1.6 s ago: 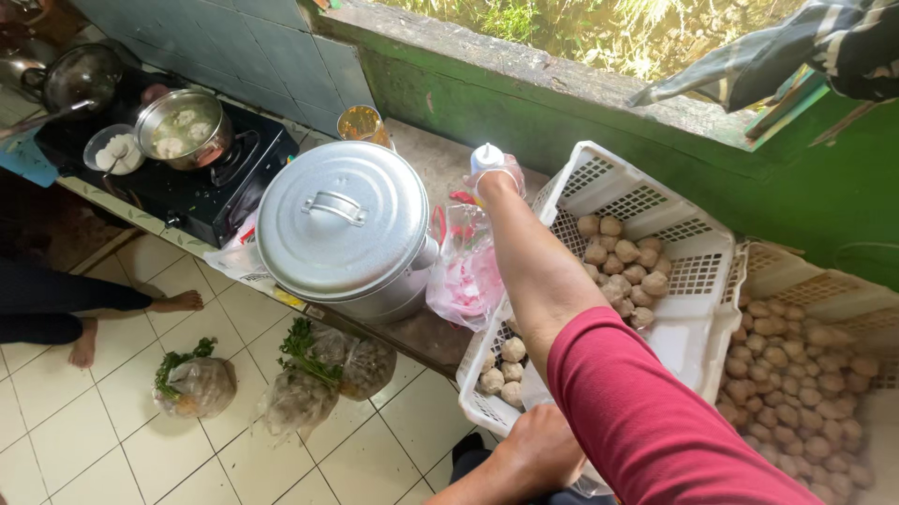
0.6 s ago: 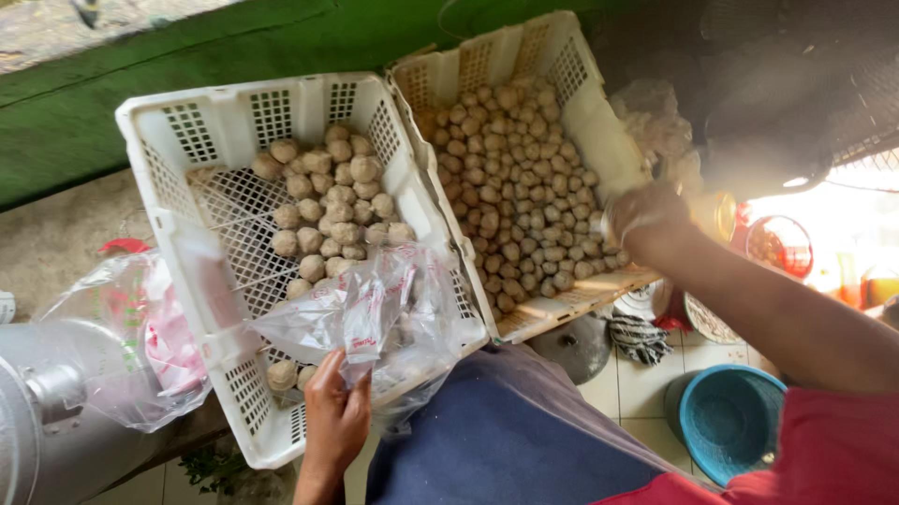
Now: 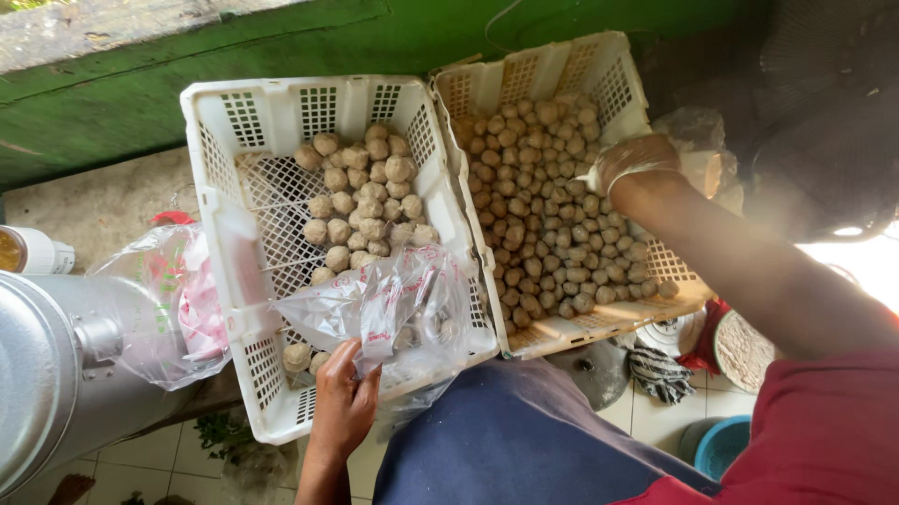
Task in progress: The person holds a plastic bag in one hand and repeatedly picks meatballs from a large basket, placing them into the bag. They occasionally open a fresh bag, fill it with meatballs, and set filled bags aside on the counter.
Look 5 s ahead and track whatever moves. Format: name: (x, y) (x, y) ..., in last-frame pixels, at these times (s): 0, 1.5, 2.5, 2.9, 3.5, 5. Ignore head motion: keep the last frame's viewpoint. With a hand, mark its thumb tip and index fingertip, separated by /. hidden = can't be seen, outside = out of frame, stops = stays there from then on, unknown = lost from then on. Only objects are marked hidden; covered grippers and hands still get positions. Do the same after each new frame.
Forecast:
plastic squeeze bottle: (671, 171) (86, 141) (158, 173) stops
clear plastic bag with red print: (386, 311) (325, 327) (382, 305) (377, 310) stops
left hand: (377, 364)/(372, 342) (396, 353)/(396, 332) (370, 344)/(356, 320) (358, 355)/(345, 333) (362, 369)/(351, 345) (369, 361)/(360, 347)
right hand: (620, 164)/(629, 164) (13, 157)/(39, 94) (571, 276)/(559, 231) (562, 305)/(533, 264) (534, 146)/(539, 120) (521, 259)/(530, 226)

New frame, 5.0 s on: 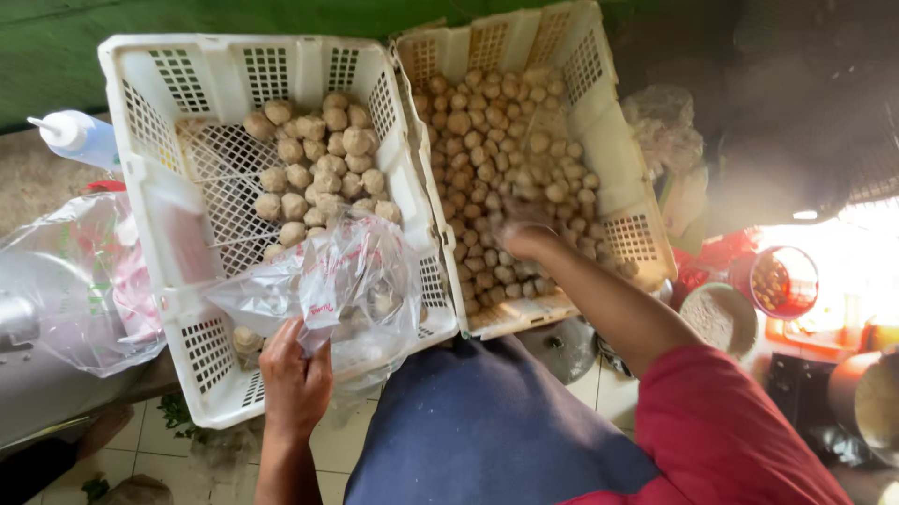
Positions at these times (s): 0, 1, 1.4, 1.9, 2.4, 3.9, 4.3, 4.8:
clear plastic bag with red print: (334, 292) (332, 297) (331, 295) (330, 288) (337, 291) (337, 300) (354, 296) (357, 300)
left hand: (321, 341)/(312, 327) (324, 332)/(316, 312) (313, 330)/(305, 313) (318, 311)/(310, 303) (307, 296)/(298, 275) (297, 307)/(305, 290) (308, 317)/(329, 290) (301, 323)/(317, 289)
right hand: (486, 239)/(497, 206) (488, 289)/(470, 256) (487, 226)/(472, 200) (529, 283)/(499, 254) (420, 266)/(410, 247) (386, 289)/(379, 255) (465, 244)/(462, 242) (473, 200)/(475, 197)

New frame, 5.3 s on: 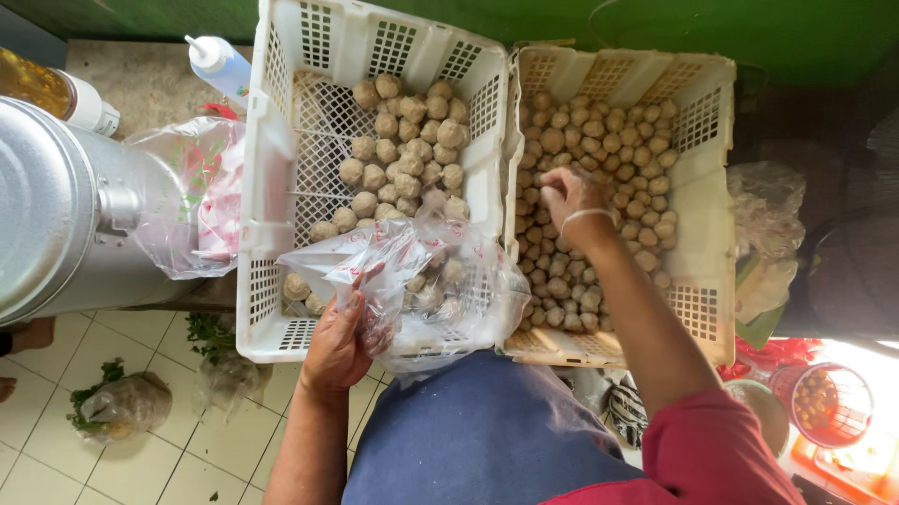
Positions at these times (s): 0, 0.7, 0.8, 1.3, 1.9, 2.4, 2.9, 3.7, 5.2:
clear plastic bag with red print: (419, 288) (412, 288) (417, 289) (407, 284) (407, 293) (411, 290) (404, 285) (393, 295) (398, 288)
left hand: (357, 293)/(377, 267) (358, 294)/(379, 267) (358, 294)/(379, 266) (358, 296)/(378, 264) (352, 297)/(370, 261) (343, 299)/(360, 264) (337, 298)/(353, 261) (336, 337)/(338, 277) (377, 332)/(371, 268)
right hand: (536, 198)/(535, 184) (494, 252)/(485, 235) (542, 202)/(540, 188) (536, 246)/(535, 254) (595, 287)/(599, 271) (591, 275)/(587, 257) (565, 262)/(554, 245) (591, 285)/(583, 263) (555, 286)/(551, 279)

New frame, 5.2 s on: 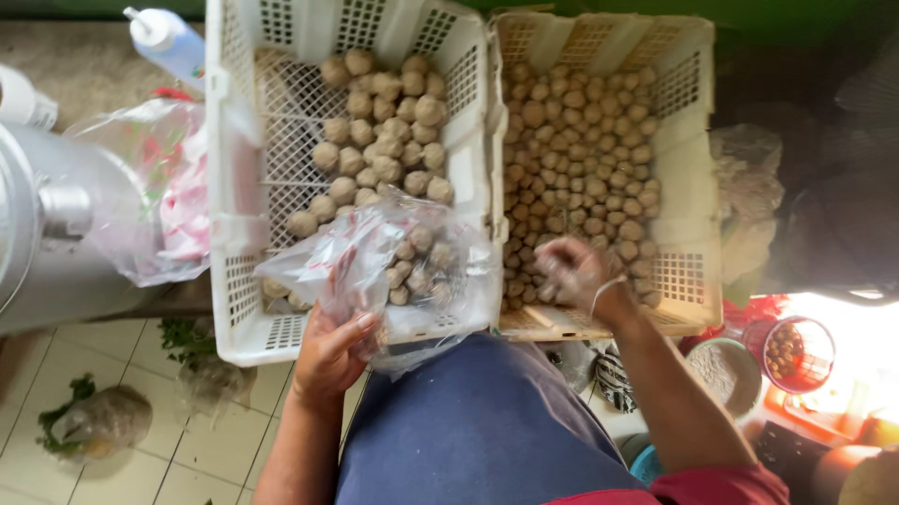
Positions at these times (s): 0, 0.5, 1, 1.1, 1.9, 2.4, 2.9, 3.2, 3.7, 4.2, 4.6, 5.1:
clear plastic bag with red print: (386, 274) (393, 274) (380, 273) (381, 273) (389, 275) (393, 274) (392, 273) (388, 274) (394, 274) (378, 278) (406, 274) (402, 275)
small meatball: hidden hidden hidden hidden hidden hidden (543, 238) (465, 249) hidden hidden hidden hidden
left hand: (368, 321)/(355, 255) (365, 320)/(343, 252) (370, 320)/(348, 249) (370, 320)/(348, 249) (372, 322)/(349, 248) (369, 322)/(348, 253) (372, 321)/(346, 248) (369, 318)/(341, 254) (371, 324)/(341, 249) (368, 313)/(339, 244) (390, 321)/(365, 250) (390, 325)/(359, 250)
right hand: (544, 261)/(540, 254) (558, 213)/(569, 214) (463, 290)/(448, 258) (470, 261)/(457, 235) (490, 272)/(472, 242) (565, 241)/(552, 228) (526, 228)/(523, 244) (518, 220)/(502, 202) (530, 210)/(530, 204) (474, 298)/(439, 258) (541, 254)/(535, 240) (533, 213)/(528, 206)

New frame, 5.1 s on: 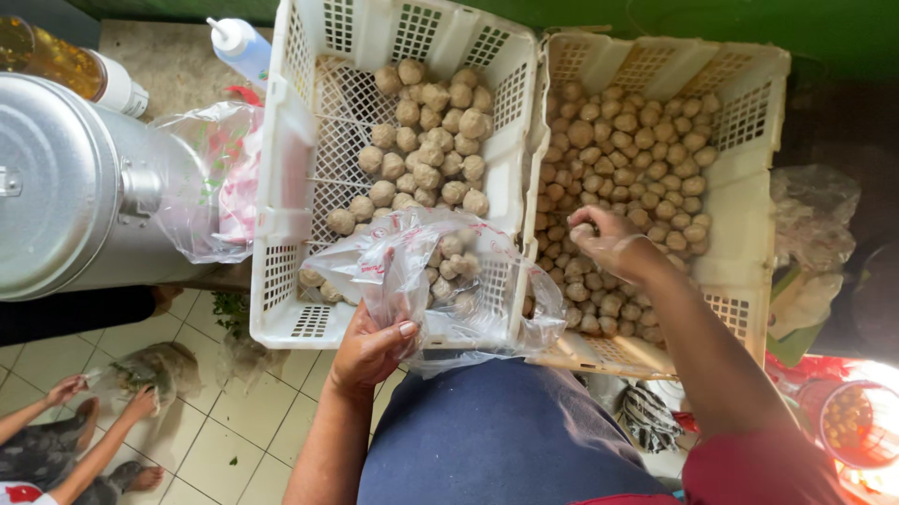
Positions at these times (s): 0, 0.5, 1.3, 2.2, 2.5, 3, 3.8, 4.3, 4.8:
left hand: (410, 330)/(391, 254) (408, 333)/(391, 254) (412, 329)/(401, 254) (406, 329)/(391, 251) (406, 330)/(387, 250) (407, 332)/(394, 252) (400, 332)/(376, 256) (409, 325)/(392, 249) (419, 320)/(415, 275)
right hand: (570, 235)/(567, 227) (585, 207)/(582, 197) (551, 214)/(546, 195) (527, 247)/(520, 230) (577, 237)/(567, 222) (500, 289)/(488, 267) (536, 293)/(528, 273) (567, 195)/(555, 182) (516, 272)/(510, 253)

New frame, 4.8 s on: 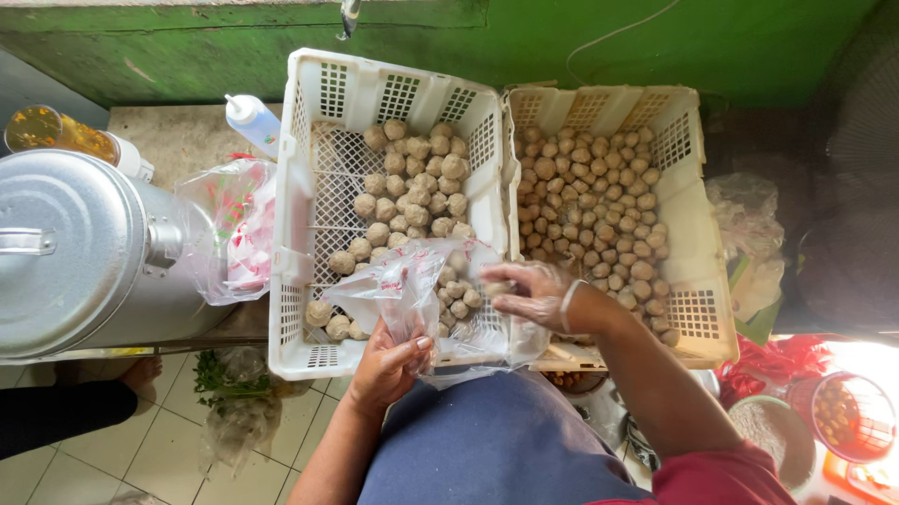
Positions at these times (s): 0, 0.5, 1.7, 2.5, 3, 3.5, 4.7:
left hand: (425, 344)/(416, 303) (417, 353)/(391, 284) stops
right hand: (507, 290)/(498, 276) (527, 239)/(516, 232) (556, 228)/(555, 225) (533, 220)/(517, 208) (521, 286)/(507, 274) (531, 229)/(532, 220) (556, 216)/(552, 220)

